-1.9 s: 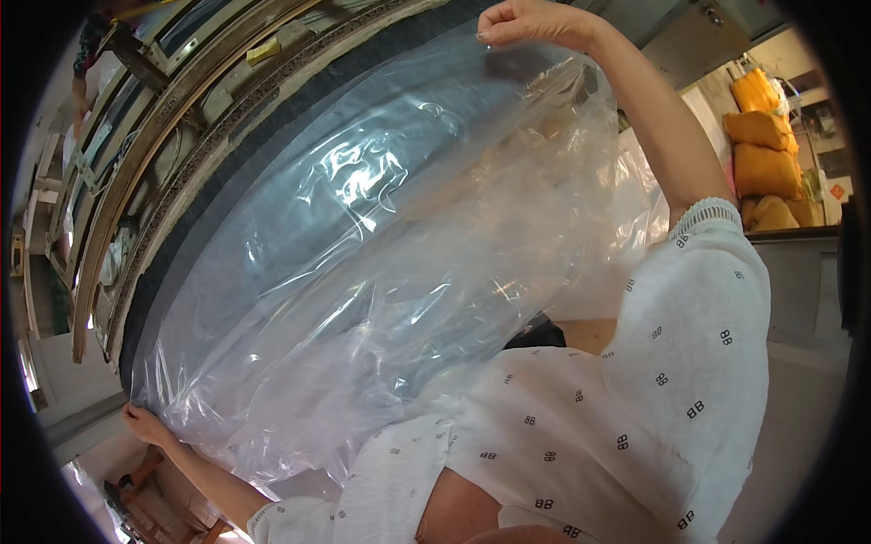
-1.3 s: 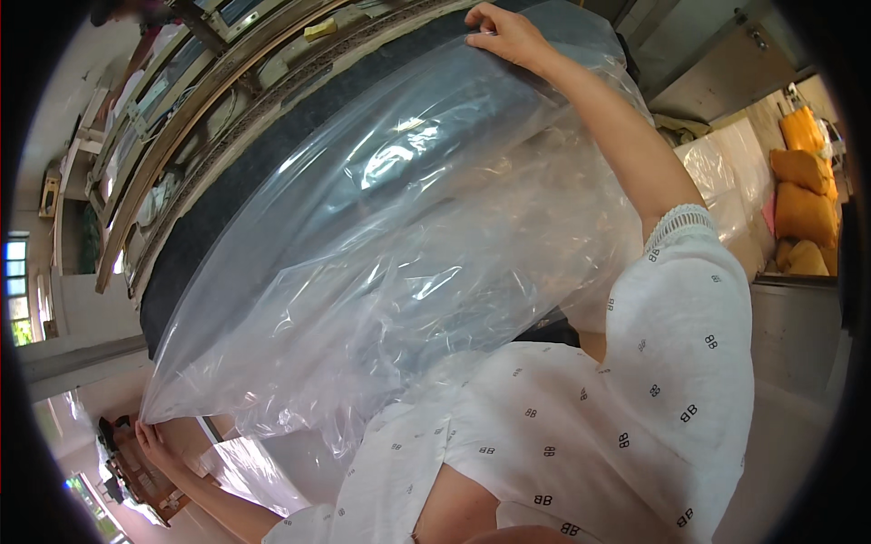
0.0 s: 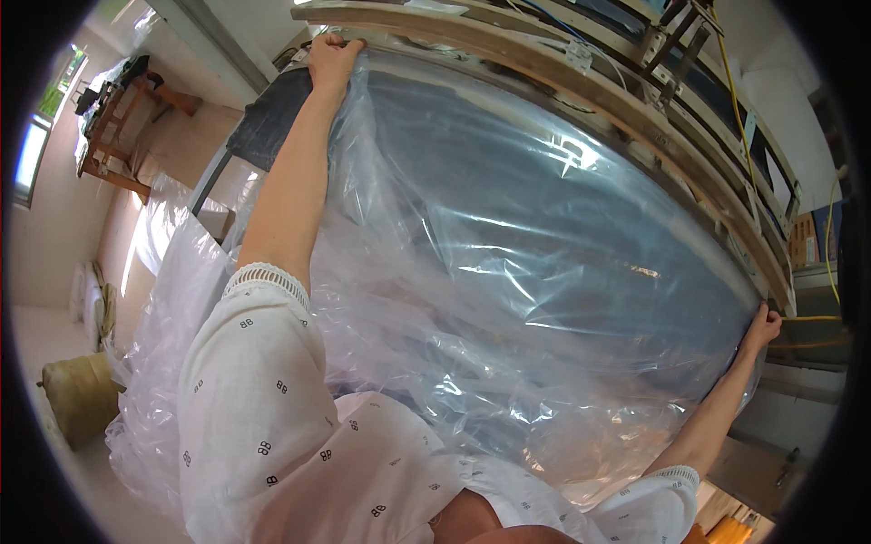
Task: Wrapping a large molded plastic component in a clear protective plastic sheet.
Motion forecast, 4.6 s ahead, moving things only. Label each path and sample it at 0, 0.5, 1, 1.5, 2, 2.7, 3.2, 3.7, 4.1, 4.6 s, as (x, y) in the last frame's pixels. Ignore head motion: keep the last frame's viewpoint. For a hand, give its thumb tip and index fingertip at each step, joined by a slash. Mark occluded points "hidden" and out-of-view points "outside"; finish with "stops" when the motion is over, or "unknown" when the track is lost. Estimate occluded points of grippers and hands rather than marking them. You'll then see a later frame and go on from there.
large clear plastic sheet: (504, 272) (498, 272) (503, 272) (463, 263) (425, 260) (532, 342) (554, 374) (580, 397) (585, 398) (624, 406)
left hand: (360, 42)/(341, 43) (308, 51)/(305, 50) (310, 48)/(306, 49) (258, 68)/(275, 72) (188, 148)/(186, 135) (220, 52)/(216, 39) (535, 152)/(531, 134) (533, 142)/(527, 136) (535, 148)/(532, 140) (528, 145)/(526, 140)
right hand: (766, 302)/(767, 312) (776, 308)/(773, 307) (778, 313)/(770, 316) (747, 356)/(752, 357) (743, 363)/(748, 368) (739, 470)/(736, 451) (605, 441)/(614, 443) (650, 484)/(658, 479) (649, 485)/(650, 481) (723, 473)/(726, 462)

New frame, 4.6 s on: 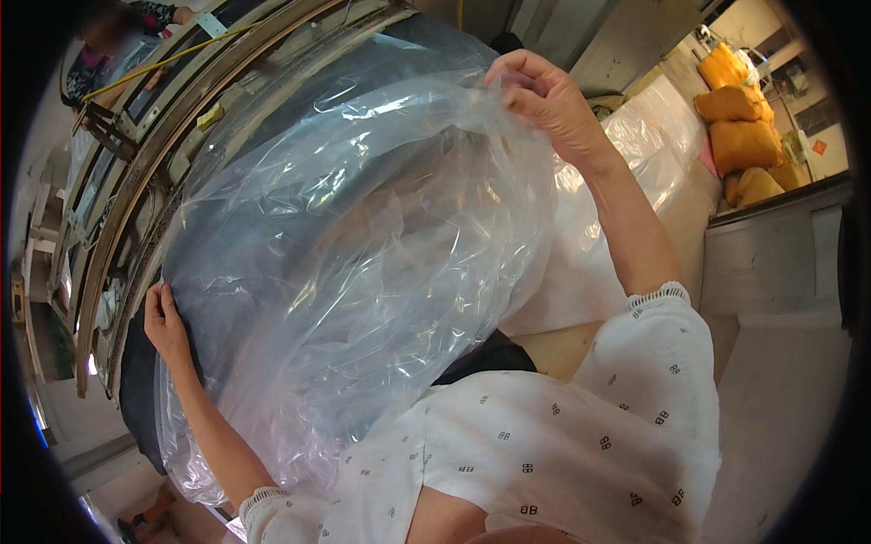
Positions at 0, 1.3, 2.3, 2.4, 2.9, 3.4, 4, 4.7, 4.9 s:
large clear plastic sheet: (361, 245) (323, 346) (351, 287) (355, 284) (389, 280) (390, 285) (380, 288) (328, 274) (322, 268)
left hand: (164, 289)/(165, 286) (360, 264)/(338, 256) (475, 147)/(477, 113) (474, 155)/(482, 124) (436, 309)/(430, 306) (432, 331)/(427, 325) (322, 203)/(309, 203) (254, 153)/(258, 161) (216, 147)/(219, 155)
right hand: (502, 89)/(494, 83) (420, 217)/(403, 205) (560, 117)/(536, 111) (569, 116)/(547, 108) (565, 119)/(546, 88) (536, 113)/(515, 111) (483, 36)/(477, 29) (318, 64)/(320, 62) (295, 69)/(301, 67)

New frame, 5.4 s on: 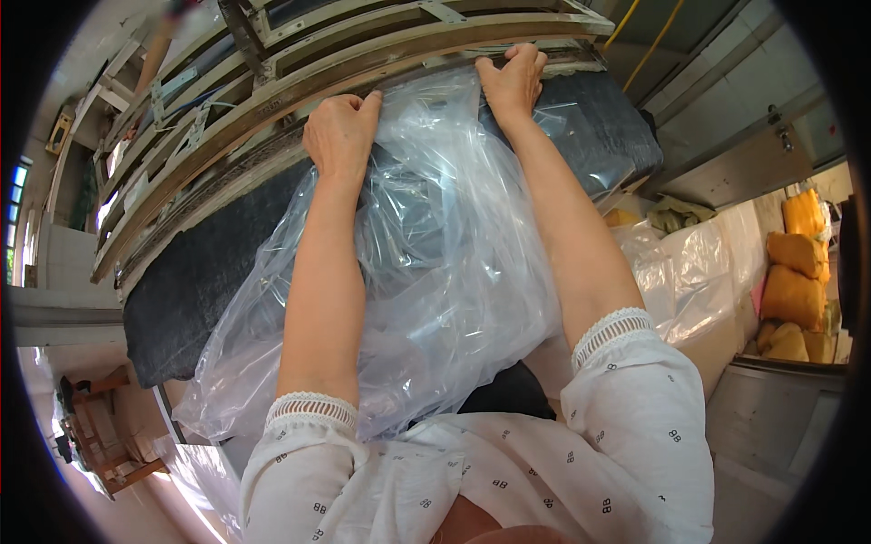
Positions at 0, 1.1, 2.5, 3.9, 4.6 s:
large clear plastic sheet: (415, 265) (422, 269) (434, 308) (367, 363) (367, 368)
left hand: (375, 96)/(361, 115) (359, 95)/(366, 100) (270, 255)/(273, 252) (215, 434)/(215, 425) (239, 448)/(238, 440)
right hand: (486, 61)/(512, 55) (569, 51)/(555, 68) (590, 181)/(582, 173) (453, 230)/(454, 227) (383, 178)/(396, 166)

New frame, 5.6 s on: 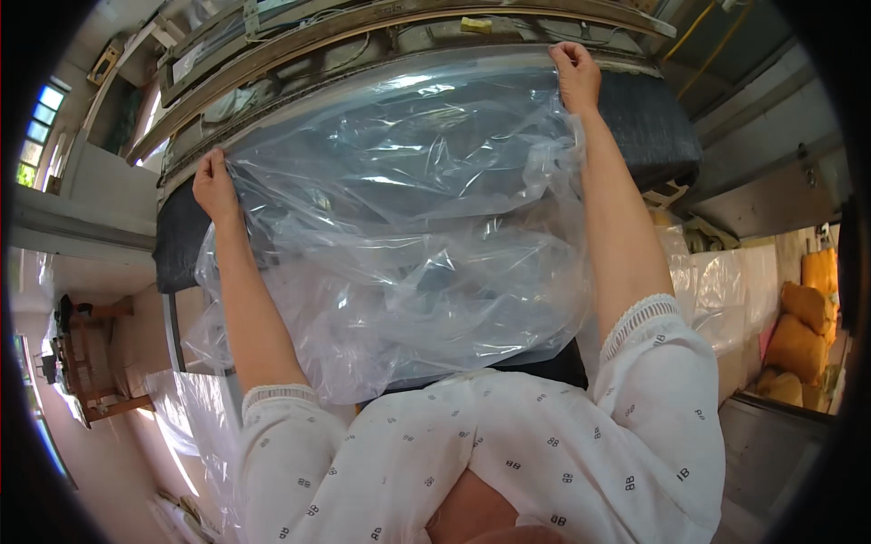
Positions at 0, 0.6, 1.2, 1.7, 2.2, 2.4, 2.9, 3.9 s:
large clear plastic sheet: (401, 231) (404, 212) (412, 202) (432, 230) (504, 301) (511, 315) (462, 337) (463, 303)
left hand: (215, 150)/(221, 149) (230, 125)/(220, 143) (207, 137)/(207, 147) (173, 214)/(176, 212) (567, 111)/(568, 74) (625, 189)/(622, 161) (522, 255)/(546, 241) (559, 224)/(555, 228)
right hand: (554, 47)/(555, 46) (556, 44)/(580, 47) (591, 33)/(594, 48) (601, 91)/(587, 102) (691, 198)/(635, 198) (683, 228)/(616, 215) (590, 297)/(540, 241) (652, 271)/(616, 297)

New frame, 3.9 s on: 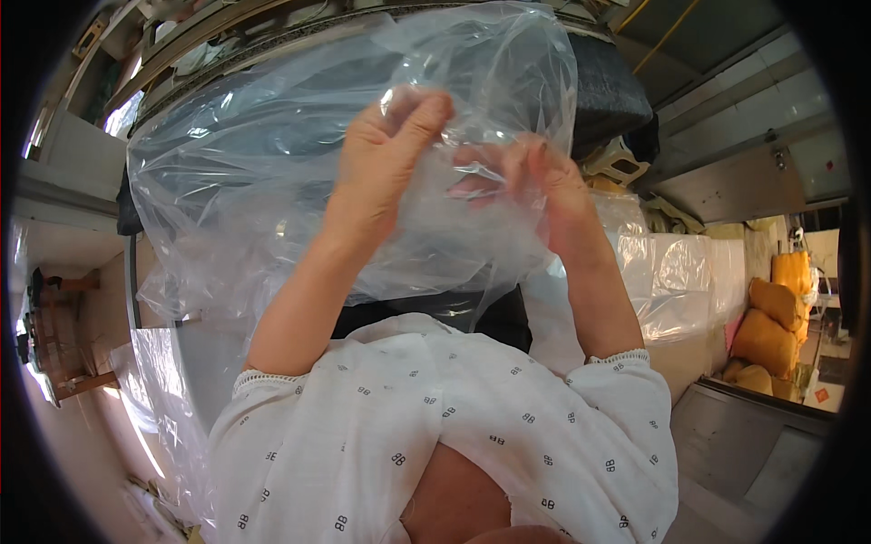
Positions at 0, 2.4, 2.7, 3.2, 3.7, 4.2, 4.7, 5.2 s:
large clear plastic sheet: (354, 177) (422, 138) (422, 150) (380, 157) (349, 194) (368, 204) (373, 187) (433, 185)
left hand: (442, 102)/(447, 115) (178, 154)/(176, 157) (117, 239)/(114, 239) (119, 172)/(120, 177) (124, 147)/(123, 154) (140, 142)/(137, 147) (133, 142)/(132, 147) (151, 127)/(149, 127)
right hand: (548, 145)/(518, 183) (770, 134)/(782, 124) (655, 103)/(681, 105) (628, 71)/(629, 64) (423, 266)/(420, 233) (656, 122)/(635, 103) (391, 282)/(388, 254) (671, 257)/(644, 227)

